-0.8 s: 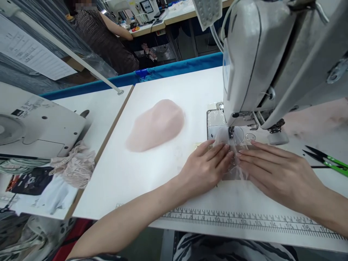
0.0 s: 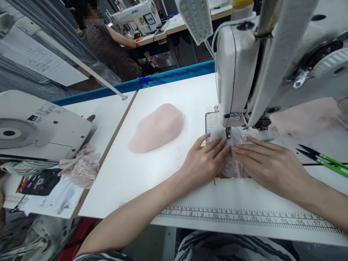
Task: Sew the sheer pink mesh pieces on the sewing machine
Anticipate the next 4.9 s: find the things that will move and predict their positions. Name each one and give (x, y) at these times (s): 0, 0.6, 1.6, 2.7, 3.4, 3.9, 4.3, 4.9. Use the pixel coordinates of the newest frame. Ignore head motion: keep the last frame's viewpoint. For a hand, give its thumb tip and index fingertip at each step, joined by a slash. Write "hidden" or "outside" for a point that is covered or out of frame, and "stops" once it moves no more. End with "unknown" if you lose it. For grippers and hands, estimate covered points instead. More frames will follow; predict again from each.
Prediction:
sheer pink mesh piece: (229, 150) (227, 142) (224, 134) (204, 138) (213, 160) (209, 167) (215, 167) (213, 159)
left hand: (226, 158)/(231, 147) (222, 156)/(230, 147) (228, 162)/(229, 146) (231, 162)/(228, 153) (208, 148)/(208, 142) (205, 139)/(205, 134) (215, 152)/(210, 152) (203, 139)/(202, 143)
right hand: (248, 157)/(235, 156) (245, 157)/(233, 155) (235, 154)/(233, 147) (242, 160)/(233, 157) unknown

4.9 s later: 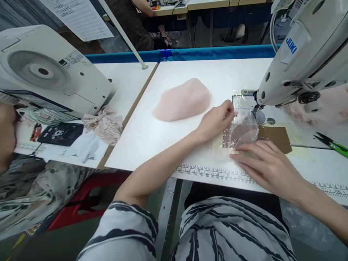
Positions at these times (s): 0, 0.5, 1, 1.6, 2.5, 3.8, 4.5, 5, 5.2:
sheer pink mesh piece: (241, 130) (241, 129) (249, 130) (251, 132) (249, 132) (246, 130) (272, 158) (278, 159) (279, 159)
left hand: (235, 112)/(232, 116) (240, 102)/(240, 114) (240, 101)/(236, 109) (258, 110)/(244, 112) (254, 115)/(252, 112) (249, 111)/(245, 106) (249, 151)/(249, 145) (239, 164)/(244, 157) (240, 165)/(245, 156)
right hand: (242, 163)/(232, 158) (254, 150)/(260, 142) (249, 148)/(244, 133) (248, 150)/(245, 133) (244, 152)/(242, 149) (243, 153)/(242, 157) (300, 150)/(294, 169) (308, 151)/(307, 169) (307, 150)/(301, 165)

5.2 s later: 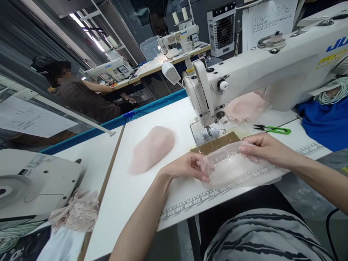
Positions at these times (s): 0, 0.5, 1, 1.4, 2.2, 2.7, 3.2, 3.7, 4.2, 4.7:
sheer pink mesh piece: (231, 163) (231, 164) (230, 168) (223, 166) (223, 166) (224, 166) (223, 166) (221, 164) (227, 159) (224, 157)
left hand: (208, 184)/(213, 172) (209, 186)/(214, 175) (214, 187)/(221, 176) (232, 181)/(228, 178) (232, 182)/(224, 180) (231, 181)/(225, 180) (232, 182)/(227, 179) (230, 181)/(230, 174) (229, 181)/(232, 166) (226, 182)/(233, 156)
right hand: (237, 150)/(247, 160) (237, 144)/(246, 159) (229, 148)/(239, 165) (221, 161)/(237, 167) (225, 160)/(241, 161) (225, 159)/(239, 161) (224, 154)/(233, 163) (222, 150)/(238, 155) (229, 139)/(240, 148) (226, 140)/(228, 148)

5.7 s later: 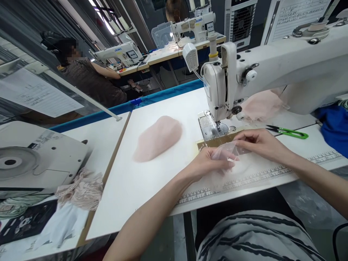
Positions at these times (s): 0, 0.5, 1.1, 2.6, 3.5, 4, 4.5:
green thread snips with black blades: (288, 132) (286, 132) (267, 147) (250, 161) stops
left hand: (238, 165)/(237, 161) (237, 156)/(236, 159) (236, 154)/(234, 161) (235, 153)/(229, 163) (236, 153)/(230, 163) (234, 154)/(228, 163) (236, 153)/(231, 163)
right hand: (234, 143)/(232, 146) (289, 136)/(281, 128) (276, 150)/(261, 134) (252, 165)/(240, 148) stops

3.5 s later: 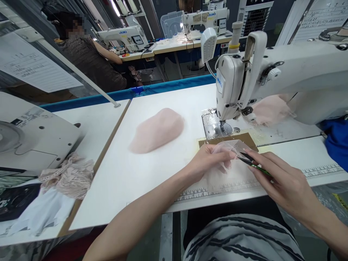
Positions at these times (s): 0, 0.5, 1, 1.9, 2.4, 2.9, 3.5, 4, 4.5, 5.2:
sheer pink mesh piece: (231, 162) (231, 162) (230, 162) (230, 162) (230, 162) (231, 163) (230, 163) (230, 163) (232, 170) (249, 171)
green thread snips with black blades: (257, 165) (258, 165) (258, 165) (255, 164) (253, 164) (255, 165) (255, 165) (255, 164) (260, 163) (300, 185)
left hand: (241, 155)/(233, 165) (240, 156)/(231, 165) (241, 155)/(235, 165) (240, 156)/(236, 162) (240, 156)/(236, 162) (241, 156)/(233, 165) (242, 155)/(233, 165) (242, 156)/(234, 165) (239, 158)/(243, 169) (233, 150)/(233, 152)
right hand: (255, 168)/(245, 151) (255, 169)/(245, 151) (255, 170)/(245, 150) (255, 168)/(245, 150) (261, 167)/(244, 154) (256, 170)/(246, 151) (256, 170)/(248, 152) (256, 168)/(247, 151) (245, 156)/(239, 140) (278, 183)/(274, 184)

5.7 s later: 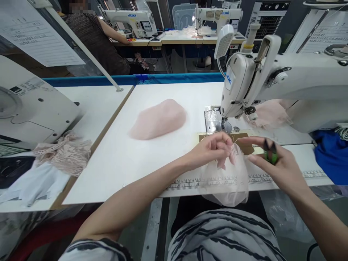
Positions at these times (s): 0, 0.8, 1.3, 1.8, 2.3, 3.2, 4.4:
sheer pink mesh piece: (226, 176) (222, 177) (218, 176) stops
green thread snips with black blades: (270, 154) (257, 160) (253, 154) stops
left hand: (235, 154)/(230, 149) (237, 148)/(236, 151) (237, 150)/(236, 154) (237, 151)/(237, 154) (237, 151)/(236, 154) stops
right hand: (248, 156)/(244, 144) (238, 159)/(240, 157) (244, 155)/(242, 145) (244, 156)/(242, 146) stops

